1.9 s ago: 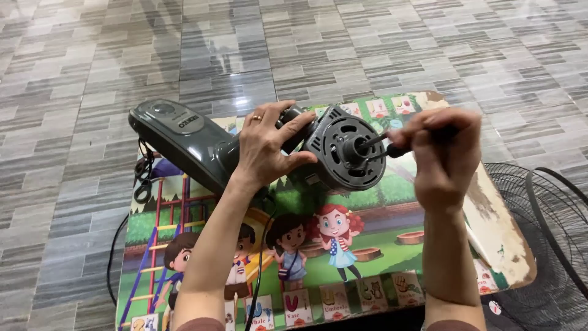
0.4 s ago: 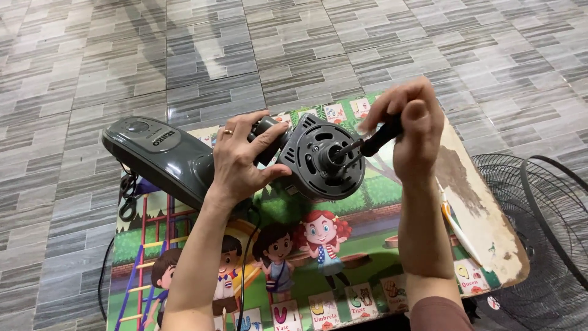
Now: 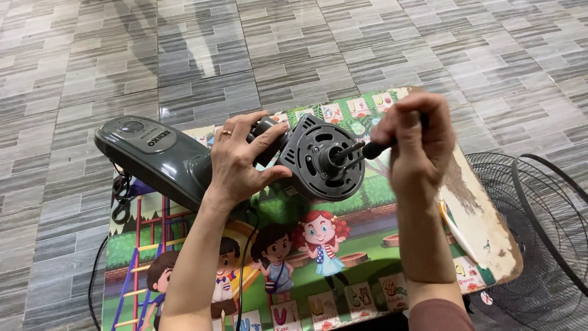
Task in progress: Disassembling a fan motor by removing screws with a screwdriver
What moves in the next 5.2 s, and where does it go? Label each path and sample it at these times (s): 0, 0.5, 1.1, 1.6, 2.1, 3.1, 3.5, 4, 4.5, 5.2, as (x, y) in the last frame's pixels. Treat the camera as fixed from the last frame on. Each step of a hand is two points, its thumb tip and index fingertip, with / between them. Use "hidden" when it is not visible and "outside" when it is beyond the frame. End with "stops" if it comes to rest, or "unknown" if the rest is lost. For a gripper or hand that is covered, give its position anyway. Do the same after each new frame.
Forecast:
black-handled screwdriver: (379, 147) (374, 156) (375, 143) (379, 149) (372, 152) (369, 147) (359, 161) (360, 157) (372, 159) (368, 161)
right hand: (407, 108)/(401, 105) (426, 132)/(423, 125) (405, 113)/(383, 112) (394, 109)/(412, 122) (382, 124)/(388, 120) (399, 109)/(398, 109) (428, 121)/(403, 137) (424, 96)/(395, 127) (468, 149)/(412, 125) (470, 123)/(415, 161)

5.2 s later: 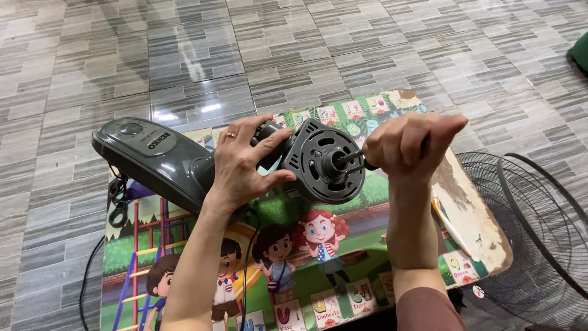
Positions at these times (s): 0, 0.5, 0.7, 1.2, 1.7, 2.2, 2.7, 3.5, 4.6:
black-handled screwdriver: (371, 162) (373, 158) (374, 155) (362, 158) (370, 154) (381, 153) (374, 161) (370, 161) (364, 157)
right hand: (468, 124)/(416, 161) (430, 146)/(412, 133) (408, 144)/(411, 126) (390, 134)/(385, 131) (434, 119)/(404, 123) (382, 124)/(405, 120) (432, 128)/(417, 144) (372, 138)/(395, 141) (373, 118)/(385, 120)

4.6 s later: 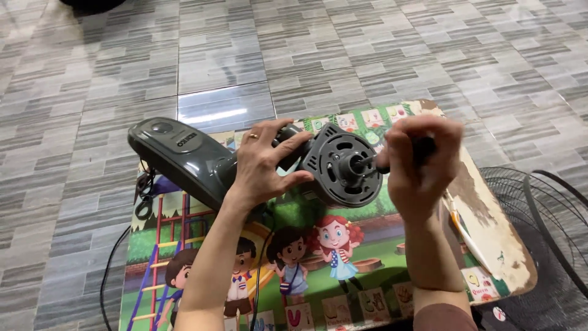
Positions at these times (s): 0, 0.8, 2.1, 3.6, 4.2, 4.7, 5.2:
black-handled screwdriver: (385, 165) (386, 166) (403, 170) (419, 171) (405, 173) (413, 166) (413, 172)
left hand: (317, 178)/(313, 131) (319, 177)/(311, 133) (319, 176)/(309, 133) (326, 186)/(313, 138) (321, 183)/(311, 138) (320, 180)/(310, 138) (325, 180)/(311, 138)
right hand: (395, 126)/(408, 129) (455, 141)/(421, 151) (493, 152)/(452, 157) (460, 156)/(451, 153) (417, 161)/(436, 151) (427, 143)/(439, 134) (423, 150)/(449, 147)

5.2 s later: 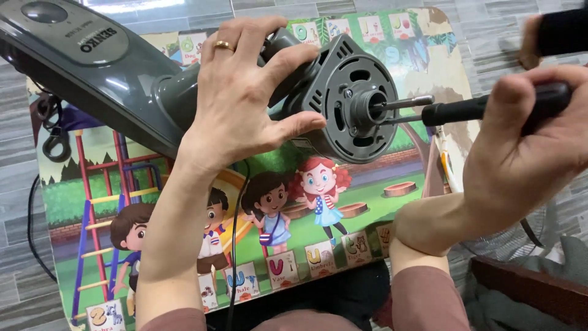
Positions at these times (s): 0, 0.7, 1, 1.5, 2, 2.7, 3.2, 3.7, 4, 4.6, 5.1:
black-handled screwdriver: (464, 110) (455, 89) (461, 112) (463, 97) (465, 104) (461, 106) (461, 87) (465, 88) (471, 97) (461, 82) (471, 86)
gray fan body with motor: (191, 94) (204, 94) (206, 83) (203, 81) (200, 86) stops
left hand: (330, 116)/(315, 47) (330, 107)/(317, 39) (327, 104)/(317, 37) stops
right hand: (503, 79)/(524, 77) (472, 47)/(526, 43) (451, 127)/(471, 106) (465, 111)/(501, 54) (473, 110)/(516, 80) (482, 129)/(515, 93) (489, 83)/(560, 33) (478, 84)/(529, 34) (487, 104)/(547, 41) (489, 84)/(521, 48) (480, 77)/(537, 36)

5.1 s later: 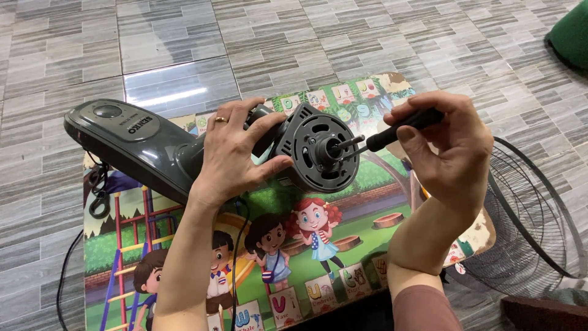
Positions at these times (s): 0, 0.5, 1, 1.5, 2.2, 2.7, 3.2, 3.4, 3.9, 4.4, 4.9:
black-handled screwdriver: (390, 136) (392, 150) (364, 154) (426, 151) (386, 142) (384, 139) (385, 141) (386, 143) (387, 141) (385, 134) (385, 134)
right hand: (396, 129)/(417, 101) (368, 160)/(369, 153) (351, 165)/(346, 151) (436, 115)/(437, 103) (410, 107)/(418, 112) (408, 103)/(416, 107) (403, 114)/(414, 111) (384, 135)/(418, 115) (392, 143)/(429, 108) (393, 134)/(406, 97) (383, 131)/(400, 96)

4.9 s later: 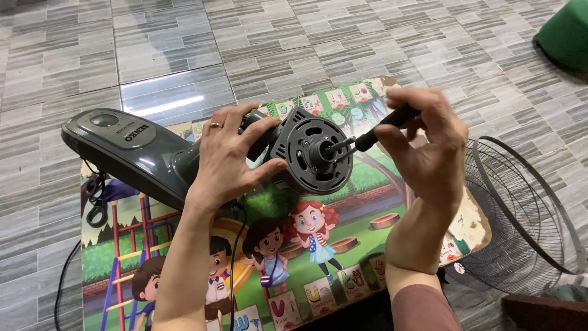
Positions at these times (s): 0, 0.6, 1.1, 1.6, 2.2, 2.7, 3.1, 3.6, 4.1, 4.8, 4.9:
black-handled screwdriver: (376, 134) (375, 139) (378, 137) (377, 135) (437, 126) (356, 153) (355, 155) (357, 155) (362, 151) (393, 148) (381, 150)
right hand: (373, 132)/(389, 97) (382, 138)/(409, 98) (402, 139)/(399, 109) (390, 134)/(414, 92) (431, 133)/(426, 109) (339, 163)/(344, 156) (339, 165)/(347, 163) (340, 165)/(348, 165) (346, 162)/(350, 156) (367, 160)/(363, 151) (359, 160)/(358, 154)

